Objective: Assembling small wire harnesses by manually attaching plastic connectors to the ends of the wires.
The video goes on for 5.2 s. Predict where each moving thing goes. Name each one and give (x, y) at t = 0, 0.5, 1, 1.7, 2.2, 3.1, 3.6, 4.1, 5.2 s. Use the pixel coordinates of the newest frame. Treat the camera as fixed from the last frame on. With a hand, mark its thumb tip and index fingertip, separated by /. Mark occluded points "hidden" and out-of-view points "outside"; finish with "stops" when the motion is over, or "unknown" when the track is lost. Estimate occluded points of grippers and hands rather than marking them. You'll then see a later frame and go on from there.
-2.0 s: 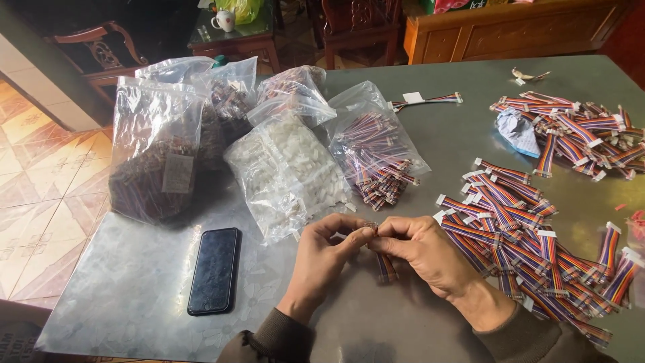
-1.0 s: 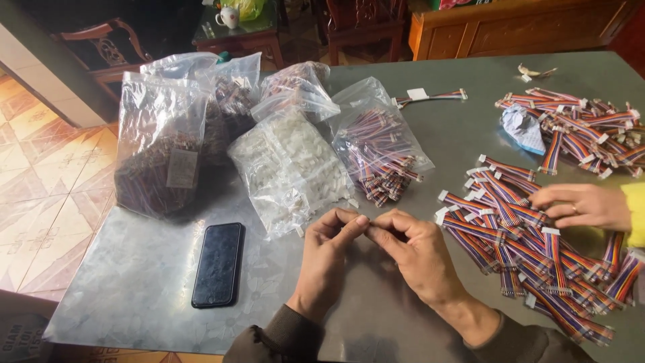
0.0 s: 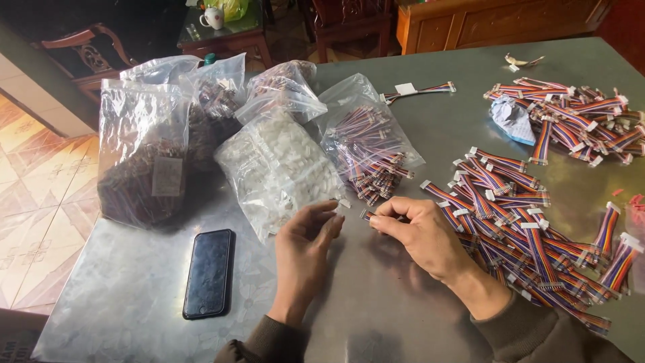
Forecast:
multicolored ribbon cable: (388, 224) (375, 230) (377, 233) (377, 235) (380, 241) (379, 240) (379, 238) (377, 240) (370, 238)
small white plastic connector: (334, 214) (349, 222) (350, 223) (354, 225) (359, 231) (360, 231) (357, 229) (358, 232) (354, 227)
left hand: (340, 220)/(337, 207) (345, 220)/(349, 214) (346, 222)/(352, 216) (350, 224)/(358, 219) (354, 236)/(362, 221) (355, 234)/(360, 225) (352, 233)/(359, 222) (355, 233)/(360, 225) (349, 220)/(353, 238)
right hand: (371, 218)/(383, 235) (364, 228)/(364, 238) (362, 230)/(364, 241) (364, 230)/(372, 247) (371, 236)/(376, 251) (366, 233)/(369, 247) (362, 235)/(365, 245) (364, 236)/(366, 247) (360, 231)/(361, 238)

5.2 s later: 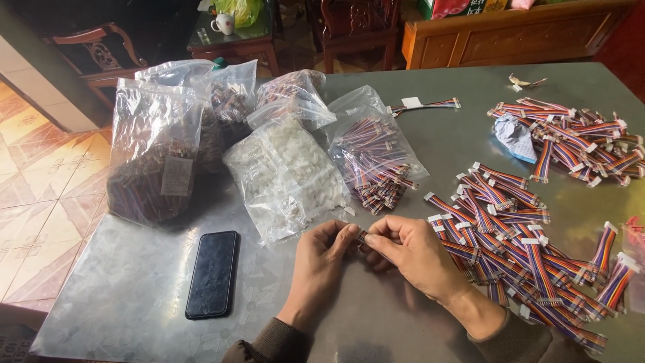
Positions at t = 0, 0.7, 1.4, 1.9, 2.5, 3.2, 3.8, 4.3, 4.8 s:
multicolored ribbon cable: (375, 245) (391, 246) (374, 236) (377, 237) (379, 261) (362, 256) (362, 253) (383, 248) (451, 246)
small white plastic connector: (360, 234) (372, 234) (360, 228) (364, 227) (362, 240) (355, 238) (354, 239) (366, 230) (416, 237)
left hand: (355, 226)/(358, 244) (354, 223)/(354, 240) (353, 222)/(349, 242) (358, 223)/(360, 241) (364, 226)/(367, 248) (361, 226)/(363, 246) (362, 225)/(362, 244) (362, 225)/(365, 243) (373, 246)/(372, 249)
right hand: (366, 238)/(366, 245) (363, 236)/(365, 245) (359, 239)/(361, 248) (364, 237)/(368, 249) (376, 240)/(378, 258) (379, 239)/(384, 260) (370, 245)/(376, 259) (380, 235)/(386, 253) (412, 190)/(410, 190)

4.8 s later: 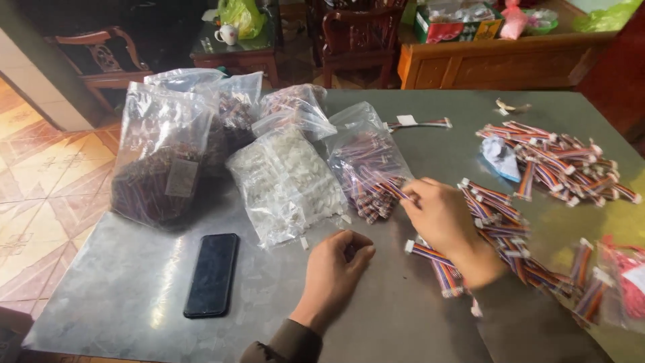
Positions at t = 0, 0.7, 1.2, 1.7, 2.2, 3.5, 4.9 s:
multicolored ribbon cable: (391, 189) (364, 229) (380, 232) (382, 234) (388, 247) (385, 252) (386, 243)
small white plastic connector: (303, 243) (303, 243) (303, 243) (303, 243) (303, 243) (303, 243) (362, 233)
left hand: (370, 252)/(369, 254) (372, 245)/(379, 250) (382, 252)/(384, 260) (383, 259)/(378, 270) (394, 266)/(395, 266) (329, 246)/(301, 243) (357, 233)/(366, 223)
right hand: (408, 201)/(406, 201) (376, 258)/(377, 253) (373, 246)/(373, 249) (375, 248)/(372, 248) (381, 236)/(388, 251) (372, 246)/(380, 261) (379, 240)/(377, 250)

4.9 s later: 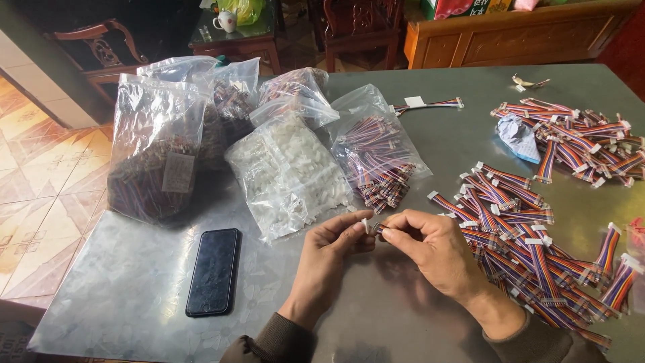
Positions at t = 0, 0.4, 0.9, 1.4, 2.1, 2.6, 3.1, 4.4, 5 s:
multicolored ribbon cable: (393, 234) (391, 239) (394, 239) (393, 243) (395, 247) (393, 246) (392, 243) (384, 242) (382, 239)
small white plastic connector: (366, 225) (370, 228) (372, 231) (373, 232) (377, 238) (377, 237) (374, 235) (372, 233) (373, 229)
left hand: (361, 225)/(371, 213) (365, 227)/(373, 219) (367, 228)/(376, 220) (370, 230)/(378, 221) (371, 239)/(379, 228) (373, 238)/(382, 229) (369, 236)/(378, 225) (367, 224)/(375, 234) (370, 226)/(374, 240)
right hand: (386, 231)/(383, 242) (382, 236)/(381, 247) (384, 236)/(390, 250) (381, 236)/(385, 252) (384, 241)/(391, 254) (384, 239)/(384, 251) (384, 241)/(390, 254) (373, 240)/(377, 251) (377, 234)/(378, 245)

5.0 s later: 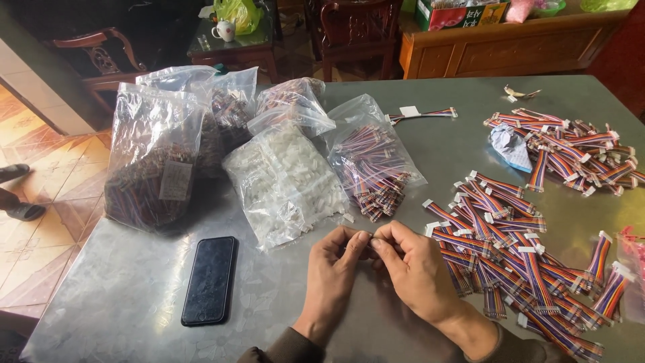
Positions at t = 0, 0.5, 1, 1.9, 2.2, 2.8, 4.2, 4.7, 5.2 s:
multicolored ribbon cable: (379, 247) (376, 249) (376, 245) (381, 242) (423, 234) hidden (459, 231) stops
multicolored ribbon cable: hidden hidden hidden hidden hidden (369, 184) (384, 227) stops
small white plastic connector: (370, 237) (367, 236) (369, 233) (365, 226) (404, 219) hidden (464, 210) stops
left hand: (367, 234)/(371, 247) (362, 229)/(365, 247) (363, 230)/(364, 246) (330, 219)/(354, 227) (335, 219)/(354, 225) (351, 225)/(362, 230) (384, 247)/(384, 257) stops
right hand: (373, 241)/(375, 253) (368, 242)/(369, 250) (366, 239)/(361, 249) (375, 240)/(378, 259) (412, 217)/(424, 225) (384, 191)/(388, 201) (376, 241)/(380, 250) (374, 240)/(373, 247) (376, 243)/(373, 244)

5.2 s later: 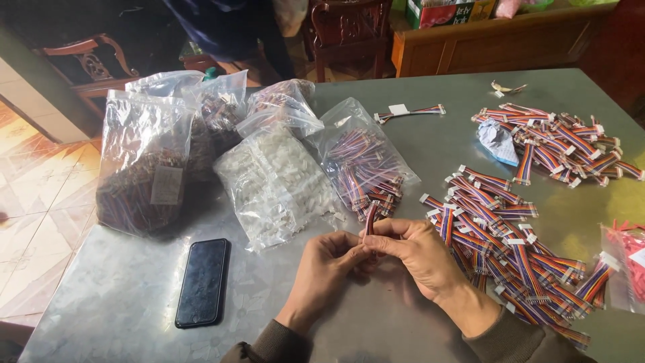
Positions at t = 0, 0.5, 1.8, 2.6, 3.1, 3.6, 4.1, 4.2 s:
multicolored ribbon cable: (370, 224) (371, 227) (379, 270) (389, 248) (393, 246) (391, 246) (394, 235) (394, 235)
small white plastic connector: (341, 216) (341, 216) (341, 216) (341, 216) (341, 216) (338, 216) (351, 229) (350, 227)
left hand: (371, 245)/(372, 256) (375, 249)/(374, 260) (367, 241)/(361, 246) (332, 228)/(330, 220) (332, 236)/(335, 217) (346, 232)/(344, 228) (356, 236)/(356, 224) (352, 228)/(356, 223)
right hand: (364, 240)/(361, 241) (364, 239)/(372, 252) (357, 250)/(367, 262) (372, 236)/(375, 244) (373, 231)/(372, 234) (372, 232)/(373, 235) (376, 232)/(378, 243) (378, 231)/(379, 243)

